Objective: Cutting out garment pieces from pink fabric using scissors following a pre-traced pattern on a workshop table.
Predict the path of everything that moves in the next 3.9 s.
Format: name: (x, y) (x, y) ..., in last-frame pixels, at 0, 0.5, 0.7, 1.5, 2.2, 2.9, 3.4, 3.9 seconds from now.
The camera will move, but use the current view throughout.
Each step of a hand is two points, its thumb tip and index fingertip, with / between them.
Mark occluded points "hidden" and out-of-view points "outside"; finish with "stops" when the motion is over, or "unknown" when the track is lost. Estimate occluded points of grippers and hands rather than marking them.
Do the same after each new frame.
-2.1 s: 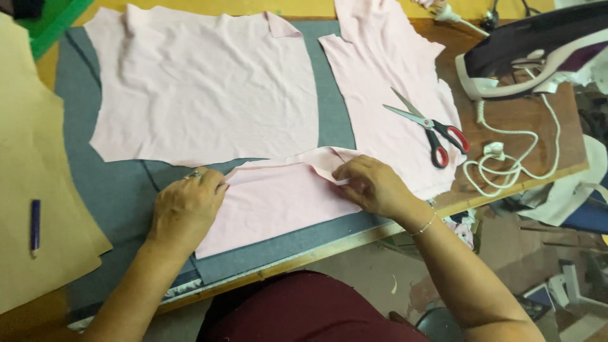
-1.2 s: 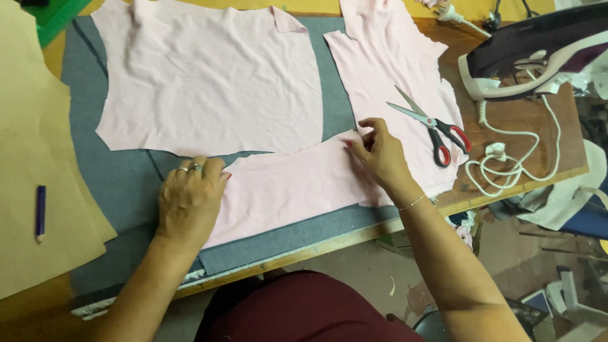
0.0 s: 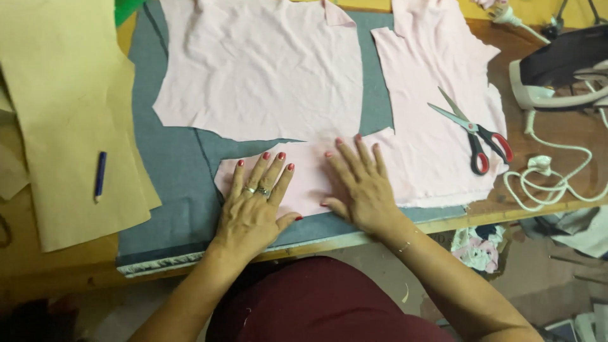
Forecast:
scissors with red and black handles: (471, 127) (471, 127) (471, 127) (471, 127) (472, 131) (516, 171) (316, 291) (259, 260)
left hand: (296, 214)/(287, 168) (301, 226)/(295, 172) (294, 228)/(290, 178) (253, 240)/(250, 229) (231, 234)/(238, 233) (243, 234)/(252, 232) (232, 221)/(238, 224) (230, 221)/(232, 222)
right hand: (320, 202)/(328, 153) (346, 219)/(351, 168) (358, 217)/(362, 170) (386, 154)/(389, 145) (496, 165)/(506, 152) (513, 202)/(533, 185) (318, 335)/(314, 309) (249, 291)/(260, 295)

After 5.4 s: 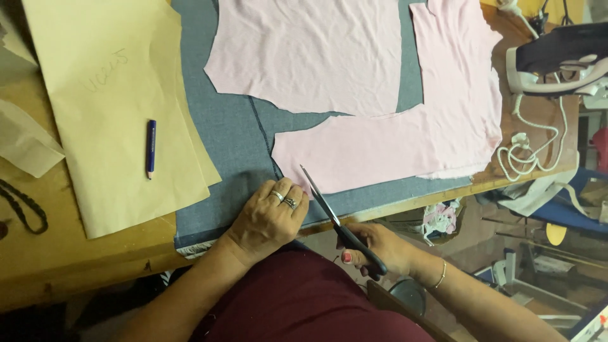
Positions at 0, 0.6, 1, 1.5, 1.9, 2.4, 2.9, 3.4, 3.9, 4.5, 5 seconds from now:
scissors with red and black handles: (337, 223) (339, 204) (341, 197) (330, 182) (328, 182) (329, 175) (336, 185) (474, 123) (472, 103) (470, 111) (470, 111)
pink fabric garment panel with cut neckline: (356, 150) (359, 151) (359, 150) (361, 146) (359, 145) (362, 141) (366, 148) (366, 148) (386, 150) (397, 145) (376, 151)
small pink fabric scrap: hidden (298, 178) (299, 178) (296, 168) (296, 168) (296, 167) (296, 175) (123, 109) (108, 100) stops
left hand: (301, 195)/(300, 198) (293, 194)/(291, 204) (292, 194)/(291, 205) (291, 194)/(291, 207) (292, 194)/(289, 209) (295, 194)/(290, 208) (293, 197)/(292, 208) (267, 145)/(277, 135) (318, 139)/(314, 141) (348, 155)/(346, 166) (352, 157)/(354, 163)
right hand: (331, 255)/(340, 250) (337, 236)/(350, 231) (343, 232)/(353, 222) (328, 225)/(337, 211) (330, 220)/(341, 211) (329, 214)/(341, 203) (344, 223)/(343, 204) (486, 158)/(495, 138) (489, 119)/(491, 108) (417, 12)/outside (406, 132)/(410, 125)

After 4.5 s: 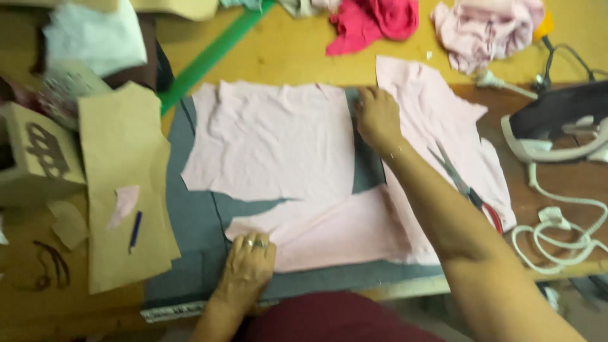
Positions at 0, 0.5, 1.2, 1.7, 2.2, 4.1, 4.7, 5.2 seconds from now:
pink fabric garment panel with cut neckline: (323, 231) (318, 235) (269, 191) (276, 139) (263, 131) (331, 197) (271, 156) (272, 170)
wide pink fabric garment panel: (271, 143) (271, 143) (271, 143) (271, 143) (271, 143) (317, 214) (267, 158) (267, 169)
left hand: (263, 241)/(267, 250) (273, 242)/(275, 248) (173, 166)/(169, 160) (228, 96)/(224, 80) (321, 165)/(322, 167) (161, 194)/(169, 185) (214, 203)/(217, 192) (226, 220)/(234, 218)
right hand: (352, 115)/(351, 100) (355, 217)/(358, 210) (389, 159)/(388, 157) (335, 93)/(345, 82) (331, 109)/(335, 92) (433, 136)/(425, 142) (344, 205)/(340, 191) (343, 212)/(340, 195)

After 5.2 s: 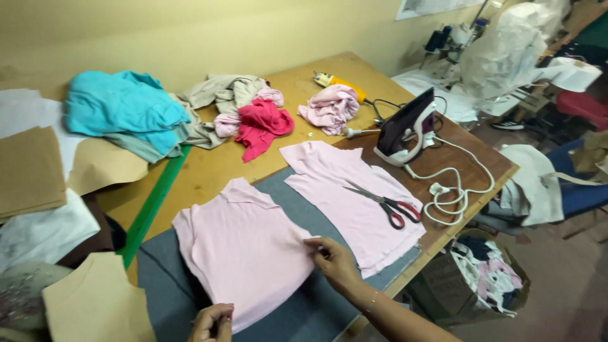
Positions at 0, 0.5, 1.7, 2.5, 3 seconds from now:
pink fabric garment panel with cut neckline: (245, 255) (266, 268) (261, 260) (284, 238) (219, 157)
wide pink fabric garment panel: (239, 258) (259, 272) (260, 260) (286, 239) (216, 161)
right hand: (314, 255)/(305, 244) (338, 293)/(342, 267) (326, 267)/(318, 253) (365, 206)/(362, 193) (380, 192)/(377, 182)

